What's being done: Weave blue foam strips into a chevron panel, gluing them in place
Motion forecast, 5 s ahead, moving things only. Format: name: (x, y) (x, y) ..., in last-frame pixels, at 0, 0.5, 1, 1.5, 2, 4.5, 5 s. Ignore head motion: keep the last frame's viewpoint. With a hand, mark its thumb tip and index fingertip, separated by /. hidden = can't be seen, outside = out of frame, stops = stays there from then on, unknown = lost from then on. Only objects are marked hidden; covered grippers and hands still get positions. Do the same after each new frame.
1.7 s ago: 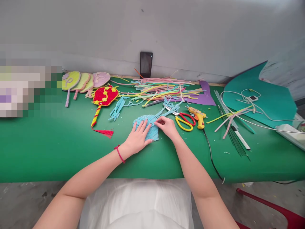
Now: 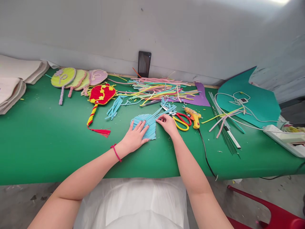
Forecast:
blue woven chevron panel: (145, 127) (145, 127) (147, 126) (145, 127) (145, 124) (147, 121) (148, 117)
left hand: (149, 139)/(149, 127) (149, 138)/(150, 126) (144, 127)/(144, 118) (135, 121)/(134, 120) (137, 114)/(135, 115) (141, 115)/(140, 110) (143, 112)/(142, 109)
right hand: (156, 120)/(158, 120) (156, 120)/(158, 120) (157, 117)/(159, 119) (160, 109)/(159, 116) (150, 71)/(150, 72) unknown

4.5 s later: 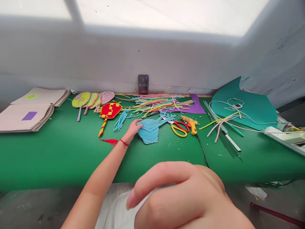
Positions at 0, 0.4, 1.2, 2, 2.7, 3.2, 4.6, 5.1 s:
blue woven chevron panel: (149, 130) (150, 126) (148, 125) (151, 122) (150, 123) stops
left hand: (144, 125)/(143, 121) (144, 122)/(144, 120) (143, 119)/(144, 118) (141, 116)/(147, 118) (144, 119)/(144, 116) (144, 119)/(143, 116) (144, 119)/(141, 116) (128, 112)/(132, 114)

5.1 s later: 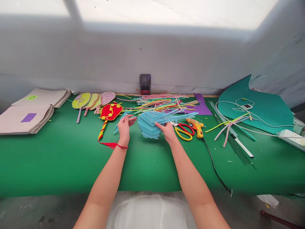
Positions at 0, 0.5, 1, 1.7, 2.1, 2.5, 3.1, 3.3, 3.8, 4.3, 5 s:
left hand: (129, 114)/(133, 116) (137, 117)/(136, 114) (143, 120)/(142, 118) (140, 117)/(142, 120) unknown
right hand: (156, 123)/(157, 116) (160, 120)/(162, 114) (156, 123)/(158, 115) (154, 124)/(155, 119) (154, 125)/(155, 120) (156, 123)/(156, 118) (158, 121)/(159, 115) (157, 122)/(159, 116) (153, 123)/(154, 121) (155, 122)/(155, 120) (152, 125)/(153, 122)

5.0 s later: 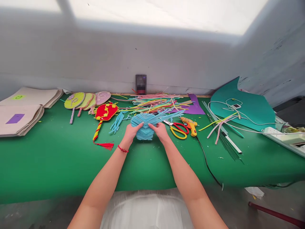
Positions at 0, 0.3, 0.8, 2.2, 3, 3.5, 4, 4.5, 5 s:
blue woven chevron panel: (144, 126) (145, 126) (145, 126) (147, 127) (147, 126) (147, 126) (146, 127) (148, 130) (151, 128)

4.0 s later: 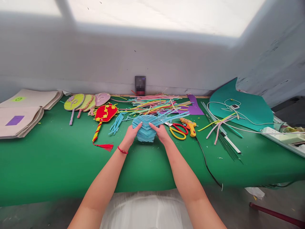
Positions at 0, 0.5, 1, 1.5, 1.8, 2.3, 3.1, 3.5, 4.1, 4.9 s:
blue woven chevron panel: (145, 128) (148, 131) (151, 128) (159, 124) (156, 121) (154, 128) (150, 134) (146, 141) stops
left hand: (143, 123)/(143, 122) (143, 123)/(145, 124) (139, 120)/(143, 122) (123, 116)/(128, 117) (136, 122)/(138, 125) (122, 119)/(124, 118) (143, 127)/(143, 124) (141, 132)/(141, 130) (155, 141)/(153, 131) (155, 141)/(153, 132)
right hand: (150, 123)/(150, 120) (157, 118)/(156, 119) (162, 117)/(160, 117) (171, 114)/(167, 114) (170, 114)/(167, 114) (167, 116)/(163, 116) (162, 117)/(160, 118) (177, 117)/(180, 116) (183, 119)/(191, 112) (192, 129)/(194, 122)

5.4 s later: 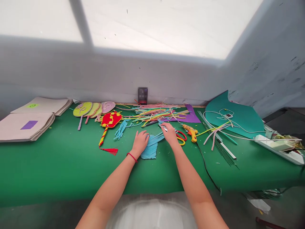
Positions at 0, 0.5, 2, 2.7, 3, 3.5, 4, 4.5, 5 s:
blue woven chevron panel: (149, 146) (148, 146) (148, 146) (148, 146) (148, 146) (148, 147) (146, 142) (145, 138) (146, 138)
single light blue strip: hidden hidden (162, 110) (156, 131) (157, 134) (158, 136) (159, 135) (161, 140) (153, 141)
left hand: (149, 136)/(151, 135) (133, 116)/(136, 114) (139, 123)/(139, 124) (140, 134)/(140, 135) (142, 135)/(142, 136) (142, 141)/(140, 138) (141, 132)/(140, 133) (139, 129)/(141, 130) (141, 129)/(143, 131)
right hand: (163, 127)/(160, 126) (162, 131)/(159, 130) (159, 129)/(158, 125) (176, 125)/(181, 123) (157, 132)/(156, 132) (157, 131)/(155, 132) (155, 133)/(152, 133) (151, 137)/(150, 138) (148, 138)/(147, 139)

